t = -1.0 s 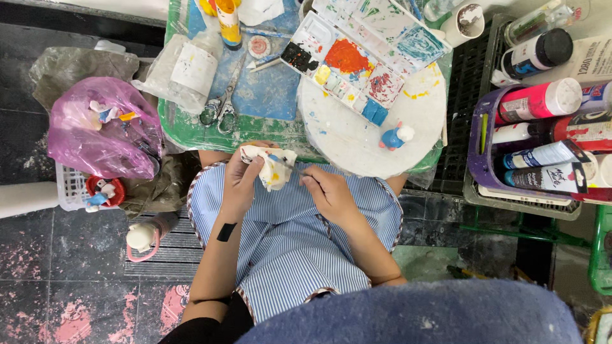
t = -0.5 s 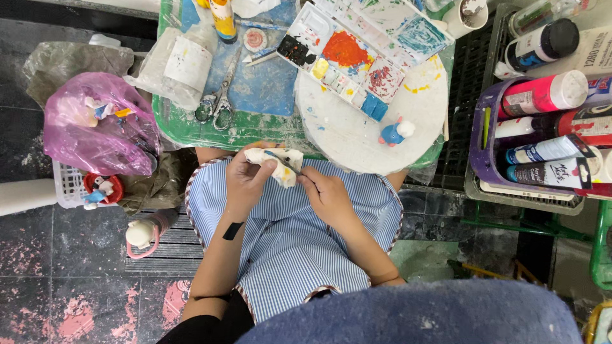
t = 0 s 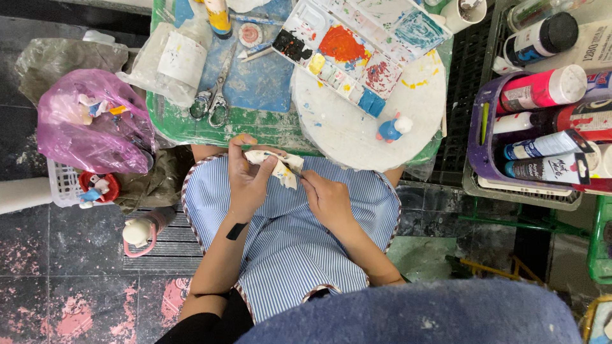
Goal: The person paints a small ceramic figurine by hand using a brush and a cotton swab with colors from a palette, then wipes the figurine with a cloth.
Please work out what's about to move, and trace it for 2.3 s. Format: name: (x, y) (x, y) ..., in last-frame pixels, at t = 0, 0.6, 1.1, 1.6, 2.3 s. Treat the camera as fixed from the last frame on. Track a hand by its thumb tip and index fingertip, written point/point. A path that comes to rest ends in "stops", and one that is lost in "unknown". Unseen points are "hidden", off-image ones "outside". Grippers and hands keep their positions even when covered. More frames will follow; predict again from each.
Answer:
paint-stained white cloth: (277, 164) (202, 143) (280, 162) (272, 163) (282, 167)
left hand: (273, 157)/(257, 142) (188, 133)/(168, 122) (281, 169)/(265, 134) (274, 158)/(253, 136) (284, 168)/(270, 142)

